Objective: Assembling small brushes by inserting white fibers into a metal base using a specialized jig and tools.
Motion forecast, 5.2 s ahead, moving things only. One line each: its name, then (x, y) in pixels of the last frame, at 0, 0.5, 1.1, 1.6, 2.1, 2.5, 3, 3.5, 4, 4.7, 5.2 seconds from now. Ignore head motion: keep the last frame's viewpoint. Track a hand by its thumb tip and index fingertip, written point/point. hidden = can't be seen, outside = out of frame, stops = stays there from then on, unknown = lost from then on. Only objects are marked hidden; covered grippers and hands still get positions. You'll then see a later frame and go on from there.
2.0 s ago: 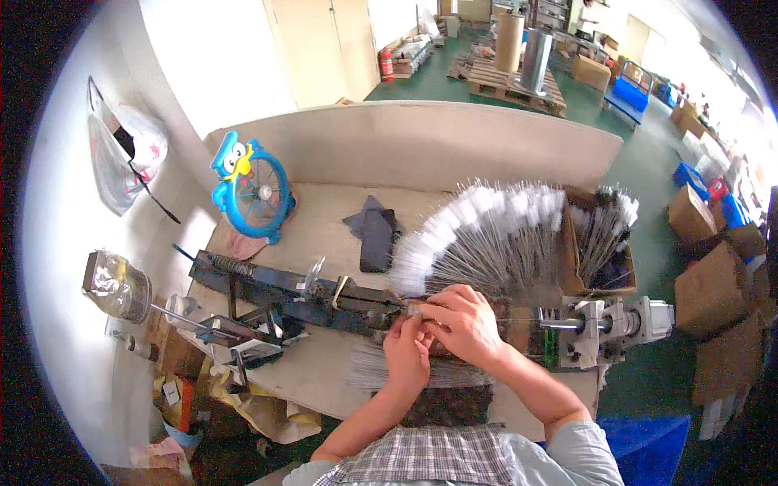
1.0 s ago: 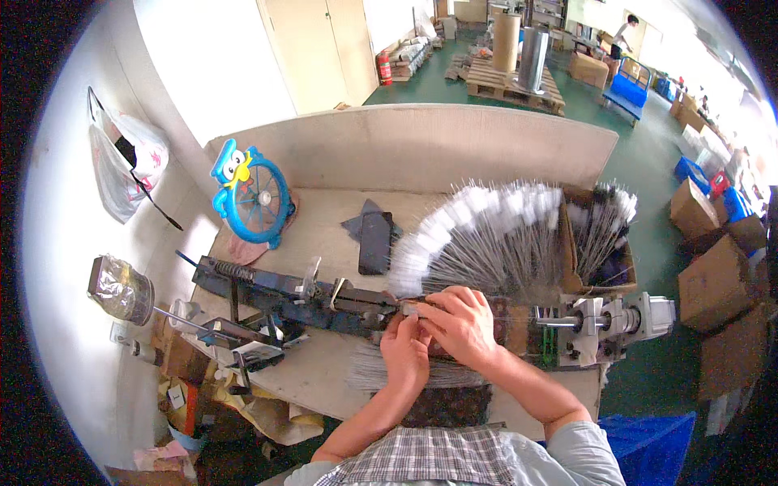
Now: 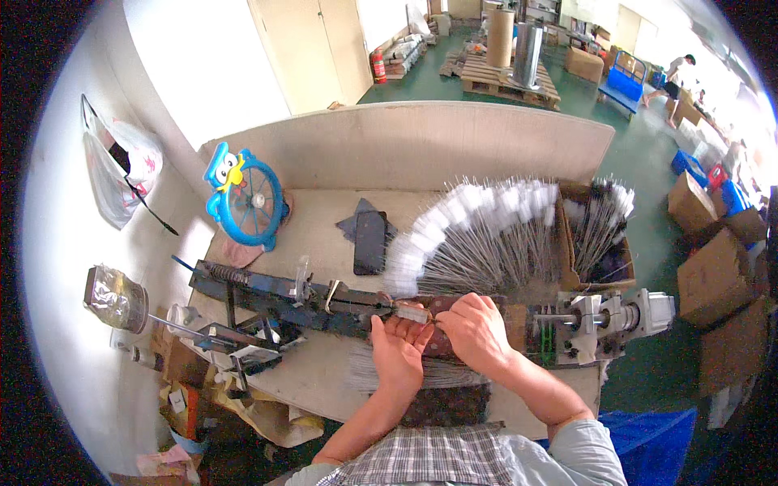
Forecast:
white clamp lever handle: hidden (410, 330) (410, 330) (408, 344) (357, 334) (357, 334) (357, 334) (357, 334) (357, 334) (357, 334) (400, 342)
wire brush stem: hidden hidden hidden hidden hidden (494, 273) (490, 305) (473, 299) (507, 297) (411, 320) (477, 315)
black fiber feeder lever: (241, 379) (241, 379) (225, 369) (244, 377) stops
left hand: (373, 316)/(405, 308) (389, 344)/(396, 331) (211, 379)/(224, 377) (414, 352)/(413, 343) (370, 359)/(396, 372) (520, 327)/(521, 316) (467, 323)/(473, 302) (404, 356)/(404, 344) (486, 283)/(504, 293) (387, 336)/(397, 334) (401, 336)/(393, 349)
right hand: (442, 328)/(442, 318) (459, 350)/(451, 340) (486, 365)/(481, 359) (485, 373)/(476, 365) (521, 348)/(514, 340) (544, 302)/(536, 290) (515, 312)/(512, 309) (508, 304)/(508, 299) (518, 305)/(515, 302) (427, 322)/(425, 316) (403, 309)/(405, 309)

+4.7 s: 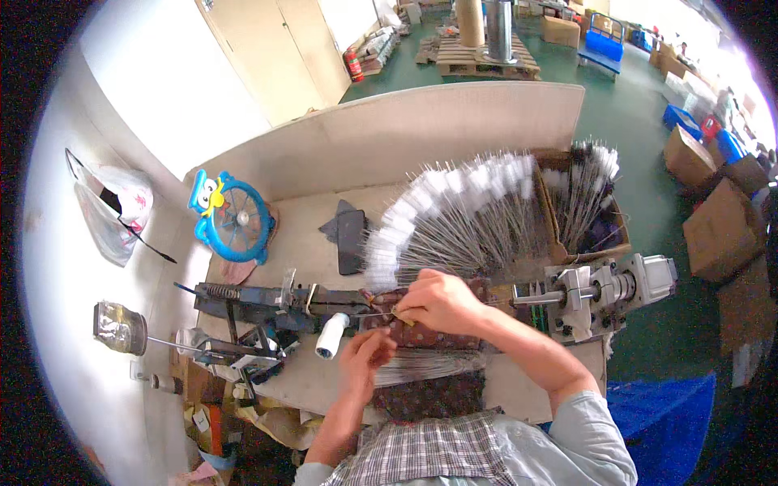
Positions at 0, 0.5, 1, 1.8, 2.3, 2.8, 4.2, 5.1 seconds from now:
small yellow brass tool: (404, 320) (402, 317) (400, 315) (401, 331) (427, 305) (442, 315) hidden hidden
white clamp lever handle: (331, 335) (380, 338) (378, 333) (371, 333) stops
wire brush stem: (389, 315) (459, 303) (491, 301) stops
tuft of white fibers: hidden hidden hidden (280, 346) (383, 307) (416, 297) (358, 299) (343, 305)
left hand: (371, 332)/(383, 330) (389, 330)/(385, 344) (398, 334)/(391, 334) (287, 353)/(295, 356) (404, 323)/(409, 323) (416, 310)/(421, 311) (386, 312)/(385, 312) (381, 311)/(388, 309)
right hand: (407, 315)/(404, 309) (384, 304)/(386, 304) (417, 331)/(409, 323) (415, 335)/(405, 323) (439, 309)/(437, 295) (456, 315)/(454, 305) (402, 317)/(394, 303) (394, 313)/(389, 295)

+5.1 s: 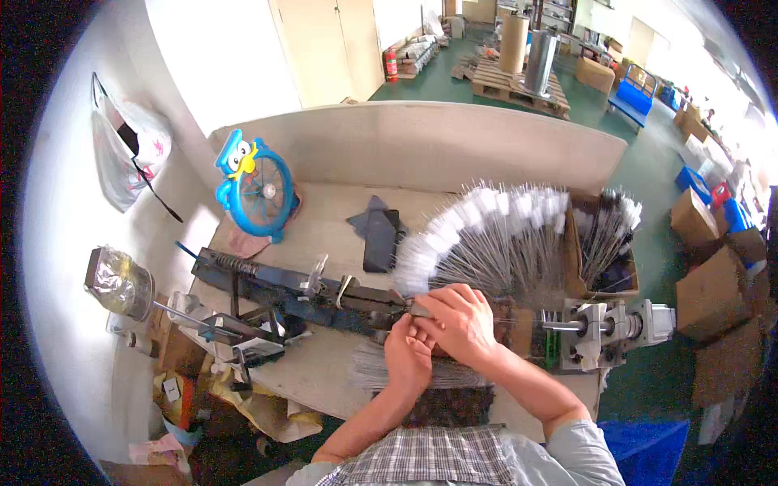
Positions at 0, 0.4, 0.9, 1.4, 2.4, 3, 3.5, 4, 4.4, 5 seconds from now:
white clamp lever handle: (405, 338) (405, 338) (405, 338) (405, 338) (405, 338) (414, 346) (362, 332) stops
wire brush stem: (511, 320) (511, 320) (511, 320) (511, 320) (511, 320) (511, 320) (511, 320) (450, 336) hidden hidden
wire brush stem: hidden hidden hidden hidden hidden hidden (597, 291) (513, 275) (490, 285) (472, 319)
tuft of white fibers: (417, 309) (427, 313) (430, 314) (435, 319) (447, 317) (447, 317) (447, 317) (454, 334) hidden hidden
black fiber feeder lever: (242, 371) (242, 371) (242, 371) (242, 371) (222, 365) (241, 375) stops
left hand: (406, 317)/(414, 315) (415, 318)/(414, 313) (420, 317)/(417, 310) (380, 315)/(412, 307) (211, 368)/(220, 368) (415, 343)/(415, 341) (412, 359)/(429, 371) (523, 327)/(526, 309) (525, 332)/(525, 323) (450, 343)/(456, 331)
right hand: (424, 321)/(423, 303) (436, 324)/(433, 310) (437, 324)/(436, 310) (456, 330)/(454, 325) (480, 369)/(478, 365) (500, 374)/(489, 365) (573, 343)/(567, 333) (546, 304)/(540, 293) (546, 305)/(541, 298) (519, 327)/(517, 323)

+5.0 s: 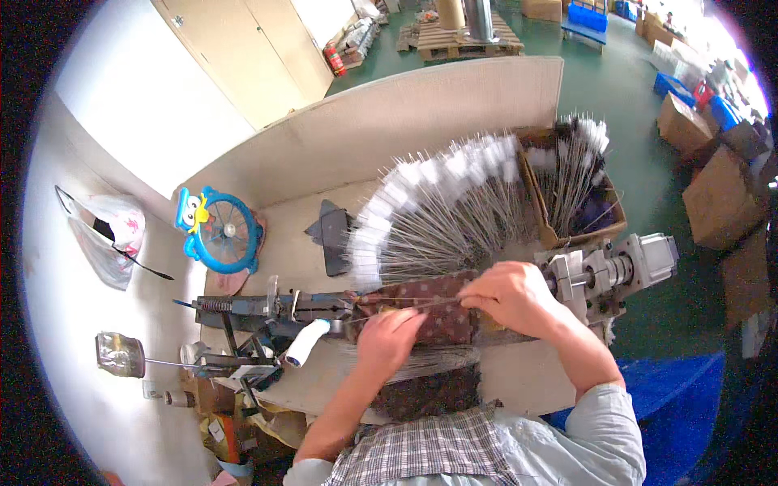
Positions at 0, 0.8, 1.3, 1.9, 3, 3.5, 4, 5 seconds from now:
small yellow brass tool: (388, 310) hidden hidden hidden (405, 299) (424, 313) (382, 298) (372, 301)
white clamp lever handle: (306, 343) (306, 343) (362, 343) (355, 337) stops
wire brush stem: (425, 303) (358, 311) (448, 296) (477, 296) stops
tuft of white fibers: hidden hidden hidden hidden hidden (407, 299) (380, 304) (373, 305)
left hand: (416, 330)/(419, 316) (390, 358)/(390, 350) (375, 330)/(375, 344) (389, 335)/(380, 334) (360, 348)/(366, 347) (400, 307)/(406, 306) (370, 313)/(381, 316) (371, 312)/(371, 309)
right hand: (473, 303)/(471, 298) (376, 312)/(375, 309) (367, 309)/(371, 310) (400, 322)/(397, 315) (415, 303)/(409, 292) (434, 313)/(429, 303) (383, 303)/(384, 295) (389, 315)/(380, 305)

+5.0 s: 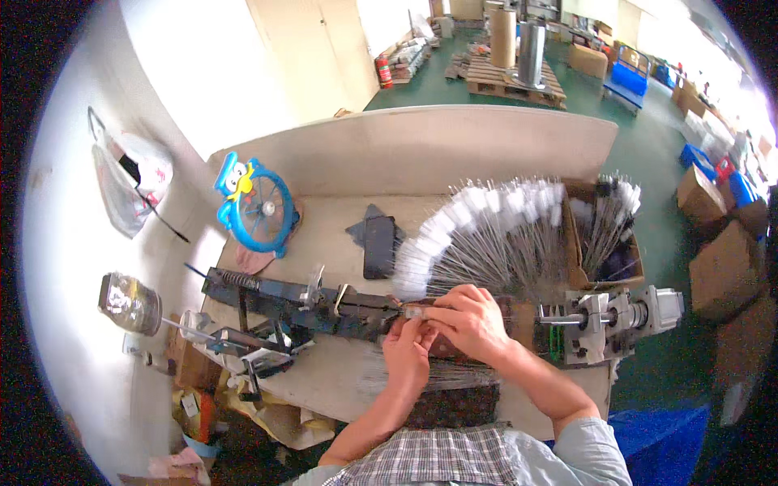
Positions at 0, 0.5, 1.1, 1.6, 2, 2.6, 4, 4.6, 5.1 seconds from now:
small yellow brass tool: (416, 309) hidden hidden hidden hidden (428, 317) stops
wire brush stem: (520, 320) (520, 320) (520, 320) (520, 320) (520, 320) (520, 320) (520, 320) (520, 320) (444, 328)
wire brush stem: hidden hidden hidden hidden hidden hidden hidden (604, 275) (501, 280)
tuft of white fibers: (413, 312) (409, 314) (409, 314) (409, 315) (411, 313) (426, 317) (435, 316) (435, 316) (440, 328)
left hand: (414, 319)/(414, 316) (409, 320)/(416, 319) (404, 318)/(414, 315) (409, 319)/(417, 319) (419, 316)/(418, 313) (382, 318)/(418, 312) (399, 350)/(403, 343) (409, 369)/(428, 384) (490, 322)/(490, 314)
right hand: (436, 324)/(431, 312) (428, 325)/(420, 306) (427, 327)/(425, 310) (431, 324)/(430, 305) (436, 323)/(434, 308) (453, 330)/(451, 321) (490, 372)/(480, 365) (553, 319)/(545, 309) (541, 305)/(537, 289)

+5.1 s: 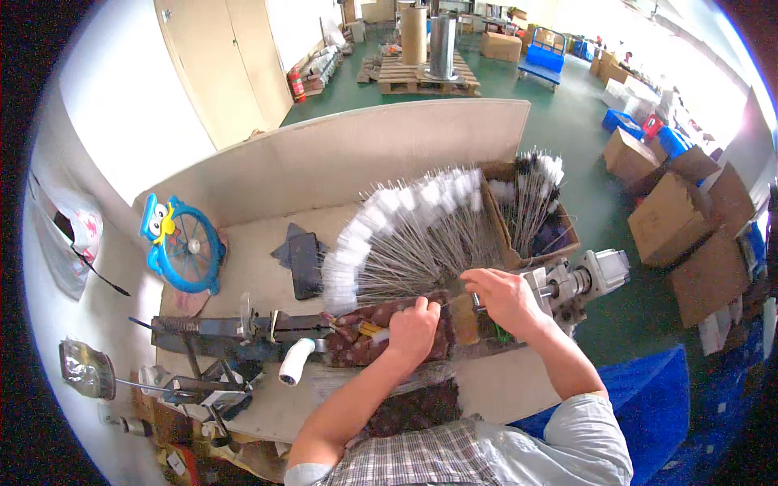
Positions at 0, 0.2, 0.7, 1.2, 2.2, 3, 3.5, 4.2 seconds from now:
small yellow brass tool: (370, 329) hidden hidden hidden (373, 343) (383, 318) (405, 314) (358, 311)
white clamp lever handle: (295, 361) (295, 361) (295, 361) (350, 359) (346, 357) (346, 357) (346, 357) hidden
wire brush stem: (432, 275) (435, 291) (337, 328) (433, 310) (376, 323) stops
tuft of white fibers: hidden hidden hidden hidden (262, 377) (335, 351) (395, 326) (358, 323)
left hand: (431, 318)/(429, 311) (414, 270)/(415, 263) (369, 367)/(365, 359) (358, 353)/(356, 364) (268, 377)/(278, 379) (342, 366)/(349, 364) (397, 328)/(402, 326) (358, 329)/(366, 330)
right hand: (476, 292)/(468, 277) (464, 292)/(461, 286) (358, 334)/(359, 329) (347, 331)/(350, 328) (386, 346)/(377, 336) (396, 321)/(387, 310) (418, 314)/(410, 305) (370, 314)/(366, 305)

